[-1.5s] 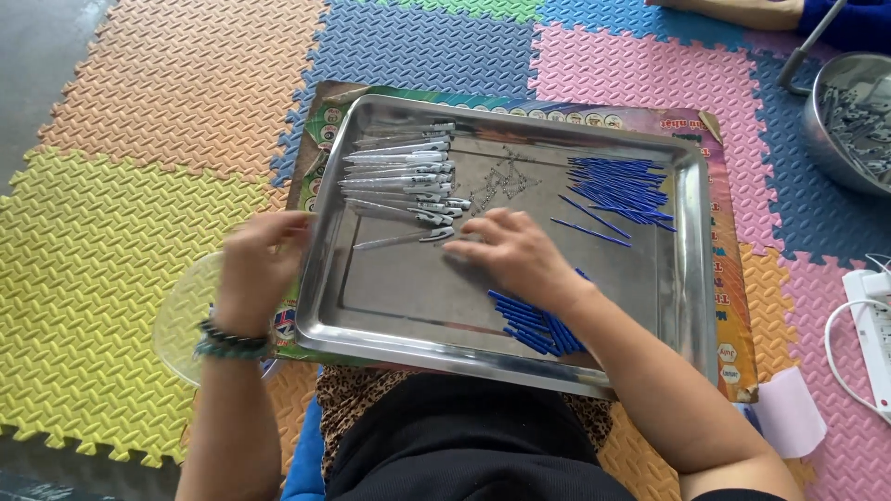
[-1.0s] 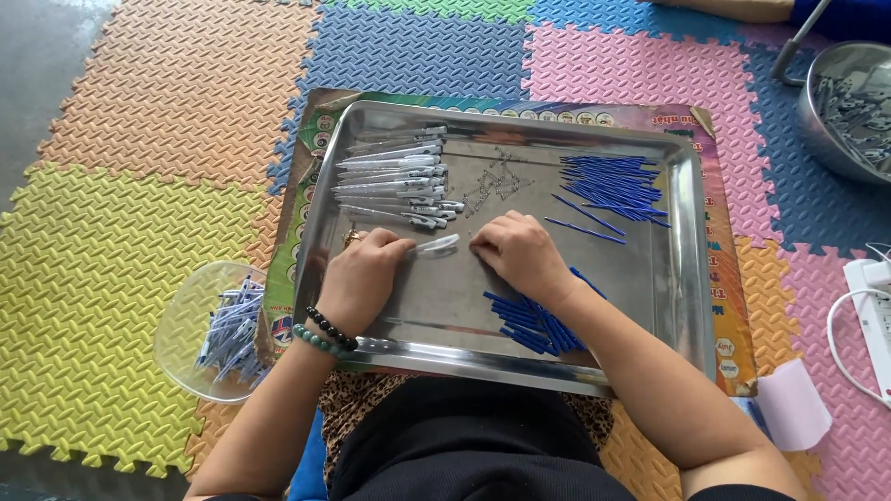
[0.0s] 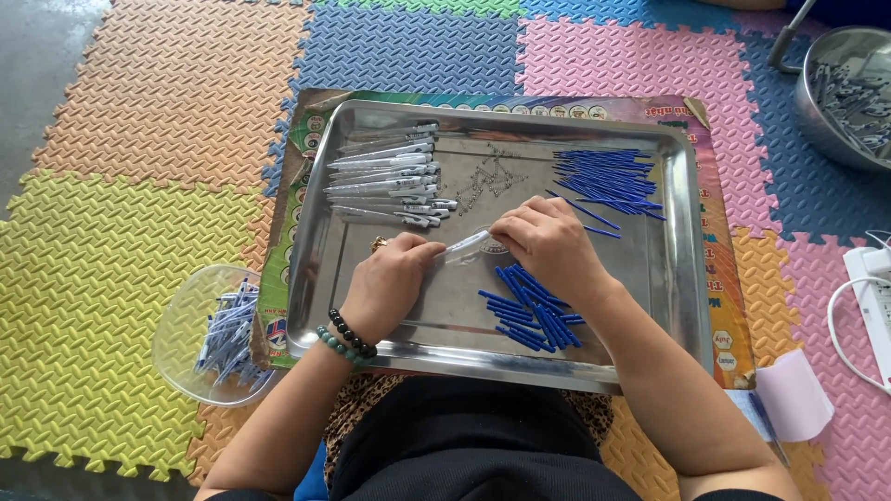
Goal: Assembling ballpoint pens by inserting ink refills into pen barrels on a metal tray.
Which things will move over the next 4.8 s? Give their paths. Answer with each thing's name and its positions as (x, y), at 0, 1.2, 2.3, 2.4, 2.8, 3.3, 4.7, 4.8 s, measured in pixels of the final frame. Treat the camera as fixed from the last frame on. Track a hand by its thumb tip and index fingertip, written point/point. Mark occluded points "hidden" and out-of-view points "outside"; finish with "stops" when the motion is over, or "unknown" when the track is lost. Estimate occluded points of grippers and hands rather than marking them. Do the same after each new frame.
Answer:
white pen barrel: (455, 249) (470, 244) (465, 238) (468, 239) (473, 247) (467, 242) (476, 251) (476, 251)
thin blue ink refill: (596, 231) (510, 224) hidden hidden hidden hidden hidden hidden
left hand: (429, 256)/(442, 247) (441, 261)/(462, 244) (437, 256)/(457, 235) (438, 257)/(458, 238) (439, 262)/(462, 248) (434, 255)/(459, 239) (446, 261)/(464, 252) (447, 262)/(464, 252)
right hand: (494, 236)/(488, 229) (525, 211)/(518, 206) (517, 221)/(510, 214) (515, 222)/(506, 216) (507, 242)/(510, 235) (528, 224)/(519, 218) (512, 222)/(520, 275) (512, 220)/(520, 273)

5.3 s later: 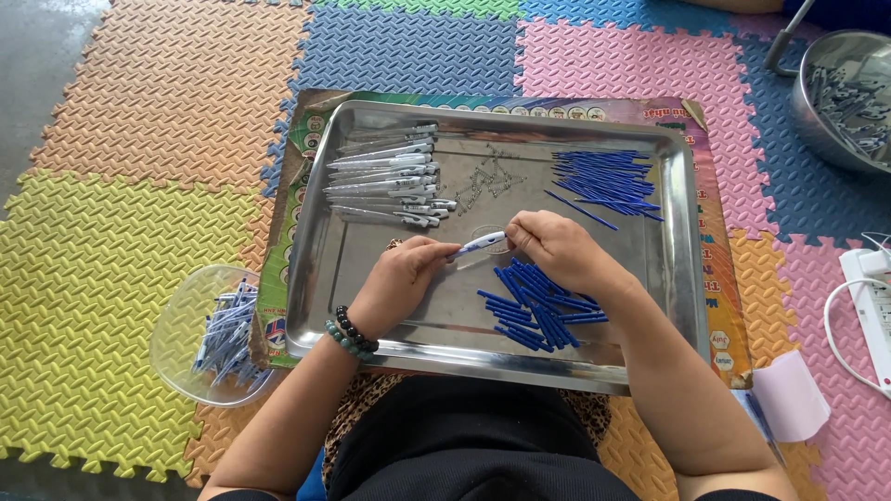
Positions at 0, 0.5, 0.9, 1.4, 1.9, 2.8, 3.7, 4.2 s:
white pen barrel: (471, 246) (469, 249) (474, 248) (470, 248) (474, 249) (210, 265) hidden hidden
white pen barrel: hidden hidden hidden hidden hidden hidden (376, 257) (449, 241)
pile of small metal springs: (489, 178) (489, 178) (489, 178) (489, 178) (489, 178) (489, 175) (511, 196) (527, 188)
left hand: (442, 259)/(457, 248) (442, 260)/(459, 250) (446, 261)/(462, 250) (442, 262)/(459, 250) (446, 264)/(464, 251) (192, 283)/(196, 276) (262, 234)/(268, 213) (435, 248)/(440, 239)
right hand: (515, 221)/(510, 246) (510, 226)/(501, 249) (515, 216)/(516, 261) (516, 222)/(503, 232) (516, 222)/(512, 251) (506, 184)/(502, 156) (501, 204)/(505, 195) (529, 207)/(526, 195)

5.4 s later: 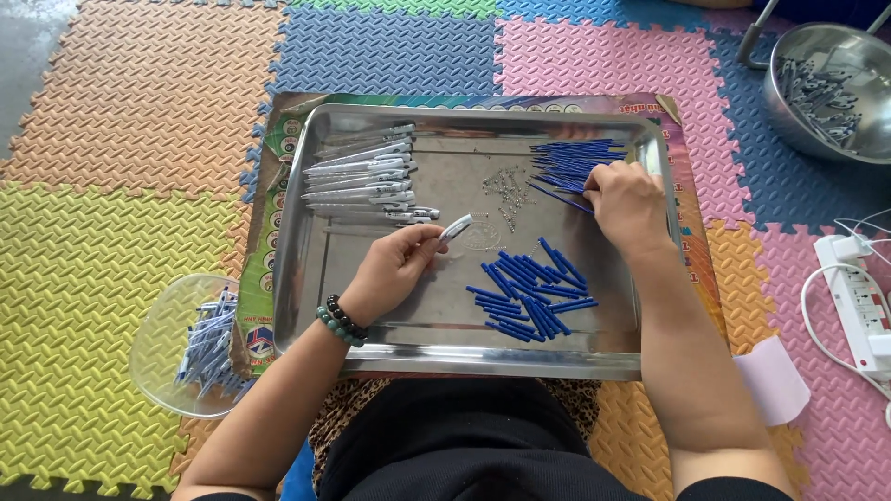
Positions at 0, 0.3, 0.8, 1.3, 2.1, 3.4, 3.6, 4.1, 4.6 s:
white pen barrel: (448, 234) (447, 236) (458, 247) (442, 232) (441, 236) (457, 246) stops
thin blue ink refill: (578, 192) (508, 211) (501, 221) hidden hidden hidden hidden hidden hidden
blue plastic pen tube: hidden hidden hidden (480, 294) (472, 277) (492, 237) (484, 244) (487, 242) hidden
right hand: (590, 190)/(590, 188) (517, 214)/(516, 206) (496, 222)/(488, 221) (486, 297)/(491, 288) (479, 278)/(481, 269) (492, 236)/(493, 237) (484, 234)/(487, 251) (487, 243)/(486, 242) (484, 234)/(486, 258)

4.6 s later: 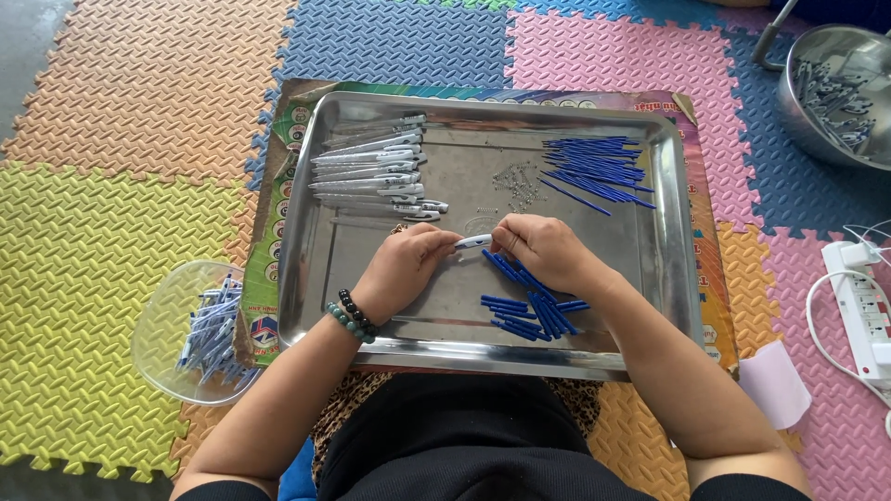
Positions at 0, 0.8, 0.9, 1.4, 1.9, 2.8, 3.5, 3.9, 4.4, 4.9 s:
white pen barrel: (466, 242) (470, 241) (470, 241) (472, 241) (469, 240) (474, 240) (435, 230) (160, 275) hidden hidden
left hand: (453, 247)/(459, 242) (456, 248)/(463, 240) (455, 248)/(462, 240) (455, 245)/(466, 241) (453, 243)/(464, 240) (456, 247)/(465, 239) (404, 241)/(423, 229) (147, 296)/(146, 287) (379, 221)/(387, 212) (397, 236)/(397, 226)
right hand: (495, 228)/(495, 252) (498, 220)/(507, 263) (498, 219)/(508, 260) (500, 212)/(506, 260) (502, 229)/(502, 235) (503, 215)/(502, 255) (517, 206)/(510, 244) (520, 239)/(518, 230) (515, 251)/(520, 248) (516, 230)/(509, 223)

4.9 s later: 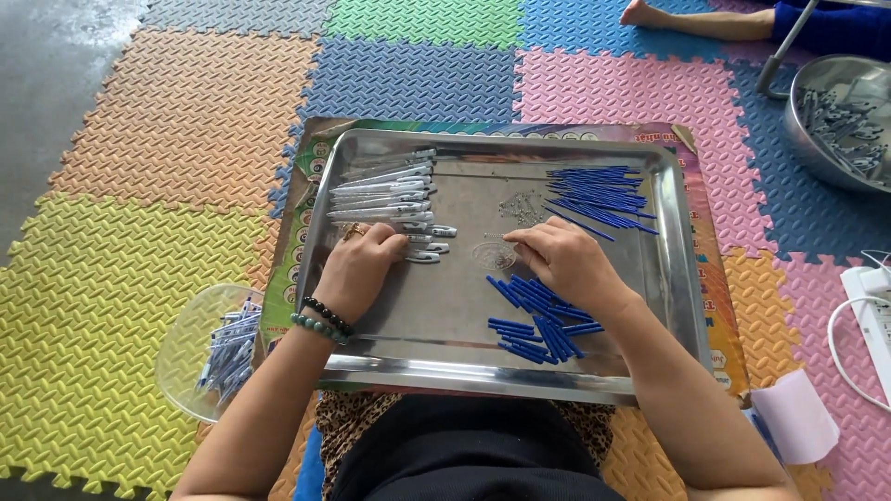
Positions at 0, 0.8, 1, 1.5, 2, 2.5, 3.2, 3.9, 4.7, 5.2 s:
white pen barrel: (409, 256) (483, 267) (478, 263) (476, 265) (479, 269) (480, 268) (473, 262) (459, 255) stops
thin blue ink refill: (579, 223) (579, 223) (579, 223) (579, 223) (579, 223) (579, 223) (579, 223) (579, 223) (568, 235) (502, 240)
left hand: (403, 256)/(403, 246) (471, 281)/(480, 253) (470, 281)/(481, 247) (466, 284)/(478, 247) (467, 285)/(481, 252) (466, 283)/(480, 255) (466, 278)/(474, 250) (451, 264)/(460, 243) (452, 265)/(462, 246) (453, 267)/(466, 233)
right hand: (516, 248)/(509, 242) (504, 248)/(497, 239) (502, 249)/(495, 239) (507, 246)/(499, 238) (510, 248)/(502, 244) (509, 254)/(505, 243) (501, 257)/(486, 242) (568, 242)/(572, 239) (580, 241)/(584, 239) (521, 245)/(510, 237)

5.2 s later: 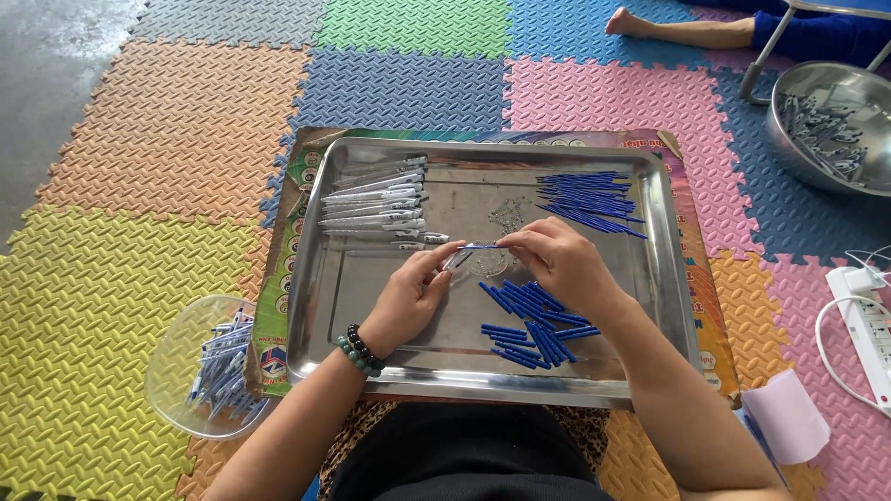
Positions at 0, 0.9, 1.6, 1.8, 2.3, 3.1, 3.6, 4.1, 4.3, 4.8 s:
white pen barrel: (451, 262) (448, 263) (463, 268) (448, 261) (455, 285) (466, 278) stops
blue plastic pen tube: hidden hidden hidden hidden (525, 238) (499, 263) stops
left hand: (446, 273)/(459, 239) (442, 273)/(458, 239) (457, 280)/(468, 254) (444, 272)/(451, 239) (456, 295)/(469, 246) (455, 291)/(473, 265) (456, 289)/(472, 265) (457, 287)/(466, 271) stops
right hand: (514, 251)/(503, 244) (526, 238)/(517, 234) (494, 255)/(473, 237) (541, 272)/(546, 260) (532, 250)/(524, 238) (505, 265)/(494, 257) (497, 268)/(489, 251) (519, 250)/(513, 248) (520, 254)/(513, 252) (515, 259)/(507, 258)

